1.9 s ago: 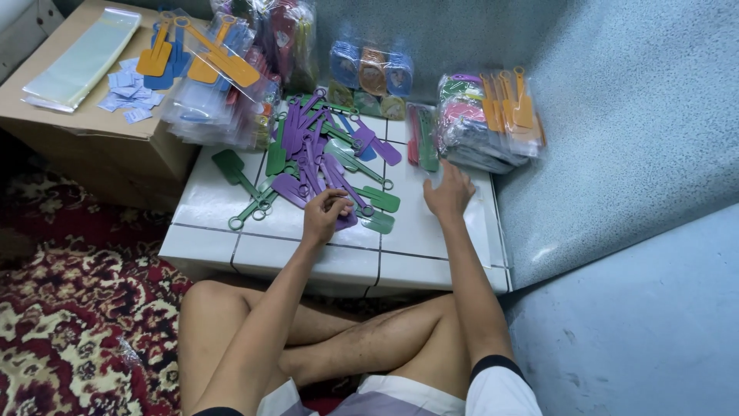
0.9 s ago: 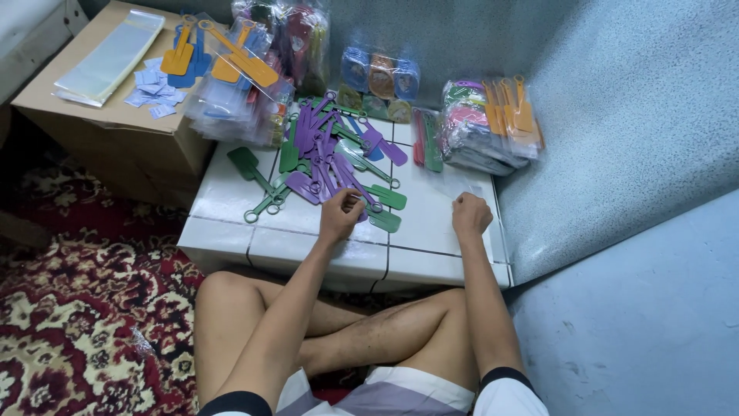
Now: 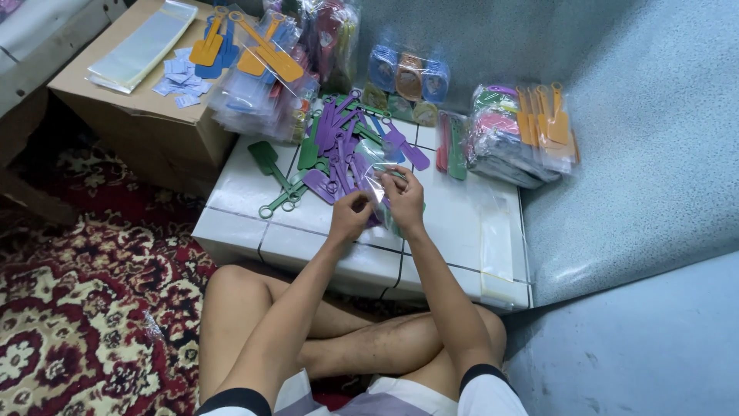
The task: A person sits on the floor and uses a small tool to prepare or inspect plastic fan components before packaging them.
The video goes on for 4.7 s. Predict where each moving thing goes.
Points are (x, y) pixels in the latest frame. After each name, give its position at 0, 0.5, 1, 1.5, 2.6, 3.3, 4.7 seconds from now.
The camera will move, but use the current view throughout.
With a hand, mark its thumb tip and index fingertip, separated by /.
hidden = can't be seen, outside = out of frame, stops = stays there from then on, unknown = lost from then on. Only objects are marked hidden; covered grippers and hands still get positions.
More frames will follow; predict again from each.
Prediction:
clear plastic sleeve: (376, 183) (384, 196) (364, 174) (361, 176) (391, 203) (371, 184) hidden
purple plastic spatula: hidden (372, 176) (382, 184) (403, 162) stops
left hand: (374, 203)/(378, 198) (370, 207)/(373, 195) (368, 200)/(357, 178) (360, 198)/(344, 179) (384, 204)/(385, 199) (365, 192)/(357, 180) (381, 213)/(377, 222)
right hand: (382, 175)/(384, 167) (400, 183)/(403, 177) (404, 204)/(403, 192) (424, 196)/(424, 186) (436, 182)/(467, 172) (444, 179)/(446, 175) (349, 180)/(353, 177)

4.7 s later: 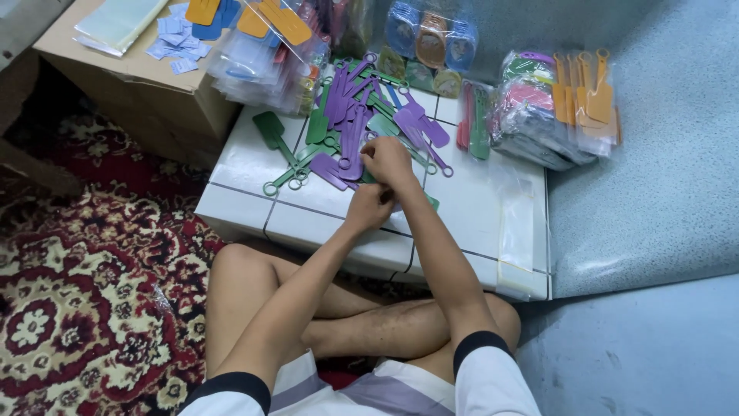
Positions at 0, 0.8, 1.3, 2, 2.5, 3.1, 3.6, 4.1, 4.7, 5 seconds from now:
red plastic spatula: hidden hidden hidden (355, 106) (363, 112) (358, 152) (341, 217) (354, 154) (325, 135) (336, 132)
purple plastic spatula: hidden hidden (353, 154) (383, 136) (368, 135) (342, 206) (338, 182) hidden hidden hidden
green plastic spatula: (318, 119) (318, 119) (318, 119) (318, 119) (318, 119) (318, 119) (318, 119) (318, 119) (318, 119) (324, 106)
left hand: (392, 196)/(387, 206) (395, 199)/(386, 207) (394, 202)/(390, 208) (400, 204)/(410, 192) (400, 201)/(409, 192) (402, 194)/(402, 199) (408, 197)/(402, 202) (403, 194)/(403, 196) (399, 193)/(399, 193) (397, 194)/(396, 192)
right hand: (358, 160)/(362, 156) (347, 185)/(363, 161) (349, 198)/(367, 173) (379, 158)/(385, 141) (391, 124)/(394, 111) (363, 175)/(368, 171) (355, 202)/(354, 186) (382, 135)/(375, 123) (332, 105)/(316, 96) (343, 99)/(331, 93)

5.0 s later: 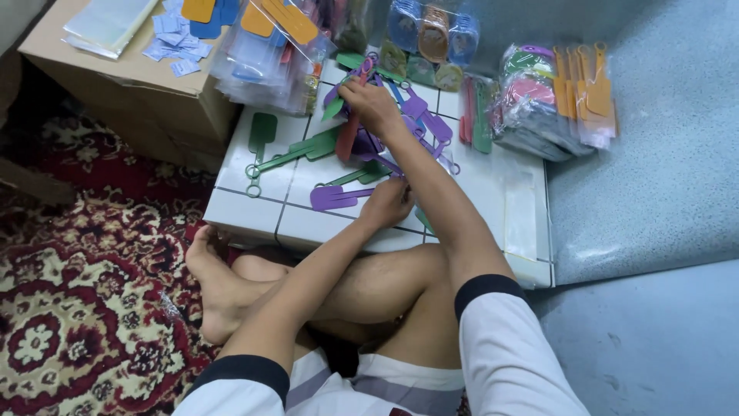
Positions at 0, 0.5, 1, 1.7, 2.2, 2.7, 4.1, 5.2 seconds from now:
red plastic spatula: (348, 133) (415, 131) (416, 157) (433, 152) (462, 136) (482, 137) (425, 214) (403, 201)
clear plastic sleeve: hidden hidden hidden hidden hidden hidden (392, 178) (375, 174)
green plastic spatula: (336, 106) (448, 97) (305, 178) stops
left hand: (411, 194)/(410, 192) (415, 200)/(415, 198) (416, 198)/(415, 189) (413, 191)/(415, 186) (419, 194)/(422, 188) (431, 217)/(433, 204) (393, 196)/(382, 180) (385, 185)/(376, 181)
right hand: (354, 99)/(342, 93) (434, 107)/(434, 101) (427, 154)/(428, 139) (446, 157)/(445, 146) (471, 147)/(469, 145) (475, 150)/(471, 153) (433, 182)/(458, 134) (400, 206)/(396, 183)

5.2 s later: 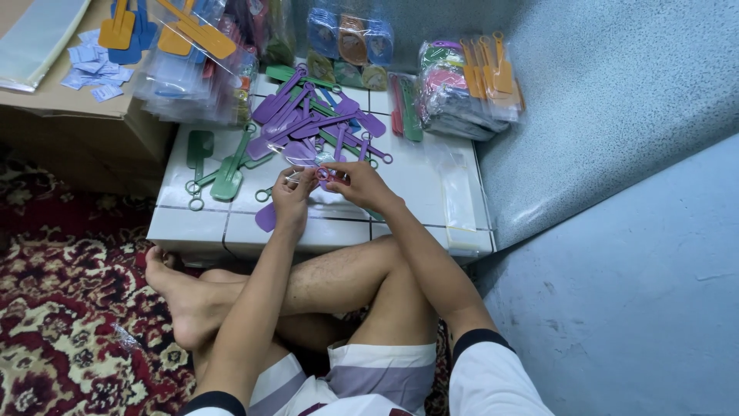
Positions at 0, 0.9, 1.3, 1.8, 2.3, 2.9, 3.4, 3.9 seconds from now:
red plastic spatula: (330, 180) (332, 179) (366, 213) (363, 214) (364, 216) (363, 214) (362, 214) (357, 210)
clear plastic sleeve: (300, 159) (303, 161) (304, 164) (305, 161) (305, 163) (303, 164) (303, 173) (322, 159)
left hand: (311, 168)/(304, 167) (310, 168)/(306, 170) (309, 167)/(307, 171) (313, 170)/(311, 167) (309, 166)/(310, 168) (312, 168)/(310, 166) (324, 172)/(319, 171) (332, 180)/(325, 169)
right hand: (328, 185)/(321, 165) (323, 191)/(320, 170) (323, 196)/(321, 174) (323, 195)/(322, 172) (324, 201)/(324, 182) (326, 196)/(326, 181) (325, 191)/(327, 171) (329, 166)/(331, 165)

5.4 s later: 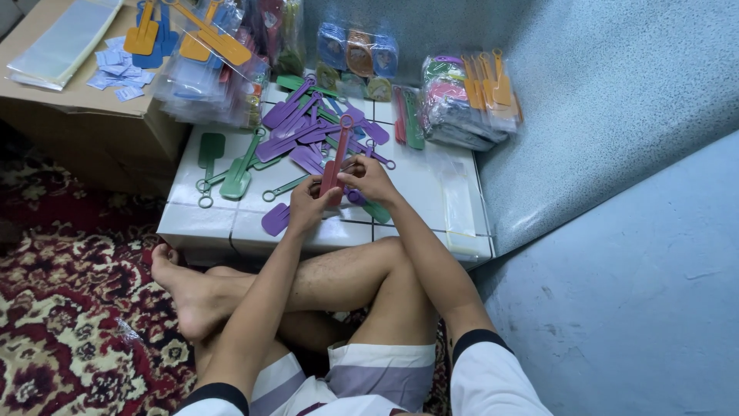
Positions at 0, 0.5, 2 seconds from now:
left hand: (341, 189)/(332, 177) (342, 190)/(328, 171) (330, 177)/(324, 160)

